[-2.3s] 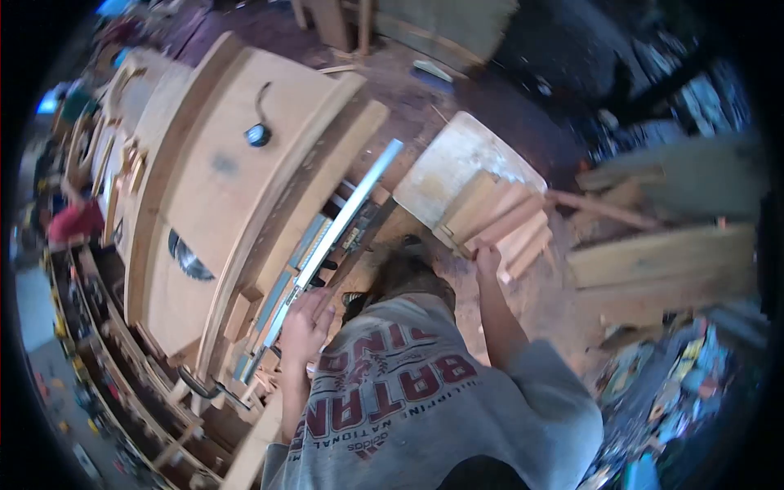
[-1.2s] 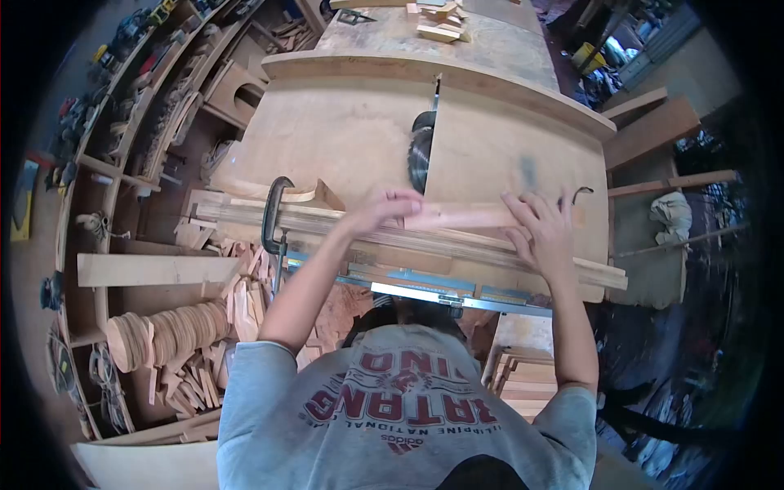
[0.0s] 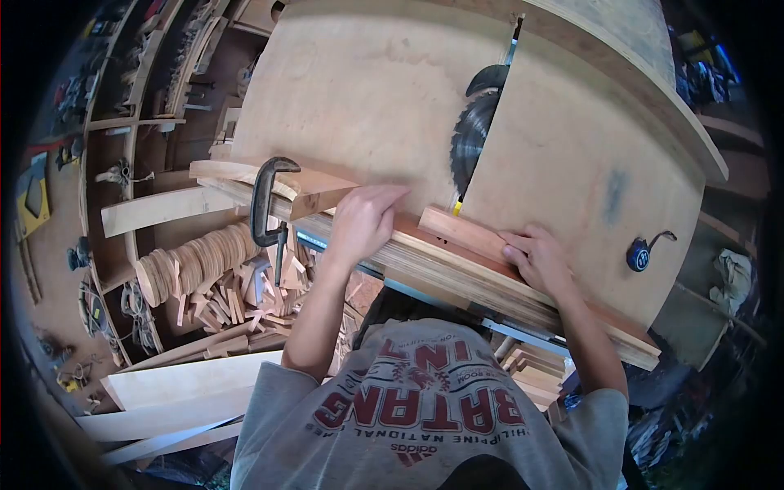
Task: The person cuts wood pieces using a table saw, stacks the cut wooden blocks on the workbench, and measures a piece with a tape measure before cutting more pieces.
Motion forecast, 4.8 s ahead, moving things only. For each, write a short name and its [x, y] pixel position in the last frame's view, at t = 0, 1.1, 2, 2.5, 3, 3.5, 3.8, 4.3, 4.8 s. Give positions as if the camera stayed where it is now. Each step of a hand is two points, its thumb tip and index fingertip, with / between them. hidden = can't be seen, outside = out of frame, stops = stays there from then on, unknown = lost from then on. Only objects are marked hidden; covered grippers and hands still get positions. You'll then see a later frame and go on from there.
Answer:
pinkish wood strip: [473, 236] [471, 239] [472, 241] [473, 237] [480, 216] [492, 182] [499, 160] [511, 132] [482, 241]
plywood crosscut sled: [453, 147] [453, 147] [453, 147] [442, 136] [445, 117] [456, 85] [463, 67] [476, 53] [454, 132]
left hand: [391, 202]/[403, 186] [402, 217]/[422, 199] [368, 220]/[384, 223] [324, 282]/[312, 261] [315, 185]/[304, 150] [330, 142]/[317, 110] [339, 114]/[327, 84] [375, 89]/[342, 58] [327, 259]/[313, 230]
right hand: [507, 250]/[504, 235] [506, 253]/[503, 234] [500, 312]/[499, 261] [503, 310]/[500, 259] [514, 294]/[509, 235] [531, 261]/[523, 200] [542, 238]/[533, 178] [554, 209]/[543, 155] [502, 305]/[502, 258]

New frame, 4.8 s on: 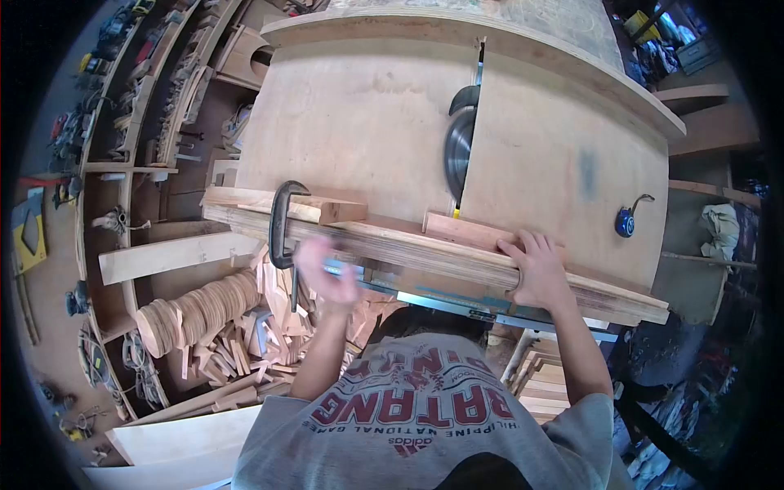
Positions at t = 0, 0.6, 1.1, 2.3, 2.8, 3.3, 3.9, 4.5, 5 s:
pinkish wood strip: [484, 234] [497, 239] [482, 231] [445, 227] [443, 226] [440, 224] [447, 195] [456, 154] [463, 131]
plywood crosscut sled: [445, 145] [445, 145] [445, 145] [432, 146] [436, 142] [441, 139] [443, 118] [449, 88] [453, 74]
small pinkish wood offcut: hidden [419, 220] [178, 186] hidden hidden hidden hidden hidden hidden
left hand: [354, 259]/[337, 236] [404, 206]/[399, 204] [188, 202]/[187, 207] [325, 222]/[320, 187] [328, 220]/[317, 187] [330, 215]/[319, 184] [335, 180]/[324, 153] [347, 126]/[338, 106] [367, 112]/[343, 94]
right hand: [513, 289]/[505, 245] [547, 256]/[549, 242] [543, 248]/[539, 224] [512, 239]/[492, 225] [501, 239]/[492, 211] [509, 291]/[494, 240] [518, 259]/[502, 213] [529, 211]/[511, 172] [530, 188]/[515, 154]

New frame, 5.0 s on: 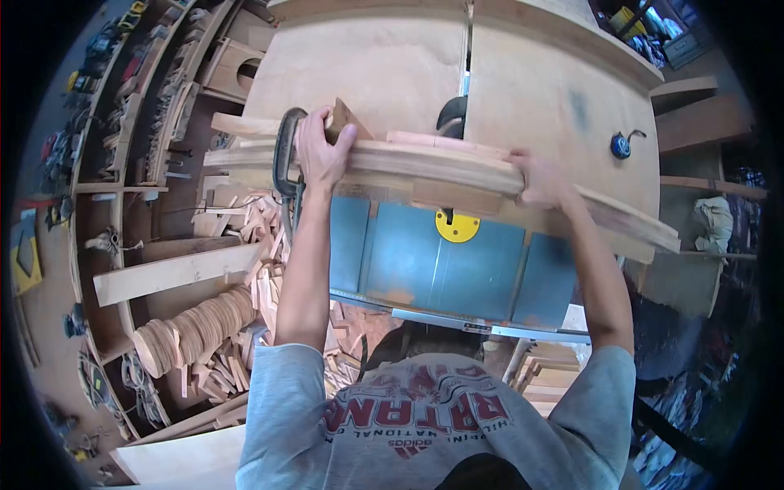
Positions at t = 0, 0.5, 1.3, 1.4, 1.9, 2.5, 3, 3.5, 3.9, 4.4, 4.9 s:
pinkish wood strip: [451, 146] [437, 245] [465, 245] [462, 244] [465, 251] [429, 240] [407, 240] [410, 237] [408, 238] [406, 240] [409, 210]
plywood crosscut sled: [439, 86] [431, 158] [431, 160] [431, 160] [431, 160] [431, 160] [431, 160] [431, 160] [431, 157] [427, 162] [426, 138]
angle-cut wooden block: hidden hidden [396, 196] [369, 165] [322, 139] stops
left hand: [352, 132]/[328, 113] [394, 280]/[395, 253] [376, 209]/[372, 197] [353, 177]/[346, 167] [293, 201]/[292, 179] [397, 264]/[393, 244] [409, 282]/[388, 225] [368, 271]/[390, 225] [368, 275]/[386, 230] [369, 278]/[379, 234] [371, 250]/[383, 205]
right hand: [521, 201]/[504, 166] [502, 301]/[488, 262] [483, 286]/[495, 247] [490, 266]/[496, 245] [500, 257]/[496, 249] [479, 250]/[465, 235] [460, 256]/[449, 241] [452, 259]/[448, 246] [524, 306]/[537, 264] [524, 305]/[535, 275] [529, 274]/[541, 247]

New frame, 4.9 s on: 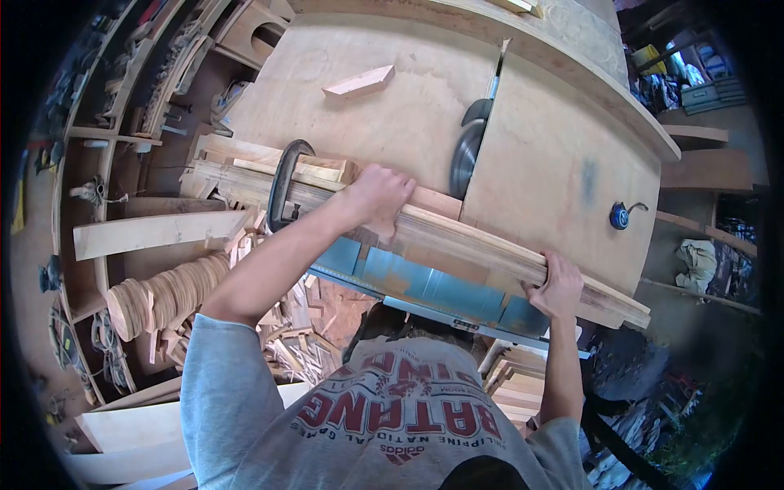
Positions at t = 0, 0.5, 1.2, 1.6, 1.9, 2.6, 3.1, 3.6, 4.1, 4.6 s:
pinkish wood strip: [425, 200] [436, 167] [448, 140] [440, 139] [440, 140] [403, 230] [398, 254] [396, 255] [389, 255] [391, 249]
plywood crosscut sled: [451, 132] [461, 106] [469, 85] [466, 82] [466, 81] [446, 142] [441, 160] stops
small wedge-shaped wood offcut: hidden hidden hidden [474, 151] [474, 151] [474, 151] [438, 239] [443, 245] [468, 195] hidden
left hand: [380, 233]/[399, 190] [390, 201]/[409, 161] [402, 172]/[423, 137] [402, 176]/[424, 138] [404, 176]/[422, 138] [384, 268]/[382, 233] [378, 285]/[376, 246] [383, 285]/[379, 251] [383, 284]/[379, 252] [388, 274]/[379, 247]
right hand: [528, 279]/[544, 256] [539, 250]/[555, 225] [476, 280]/[480, 255] [344, 305]/[348, 292] [333, 313]/[331, 300] [521, 253]/[526, 256] [455, 246]/[454, 229] [443, 251]/[453, 247] [467, 222]/[466, 201] [390, 161]/[381, 135]

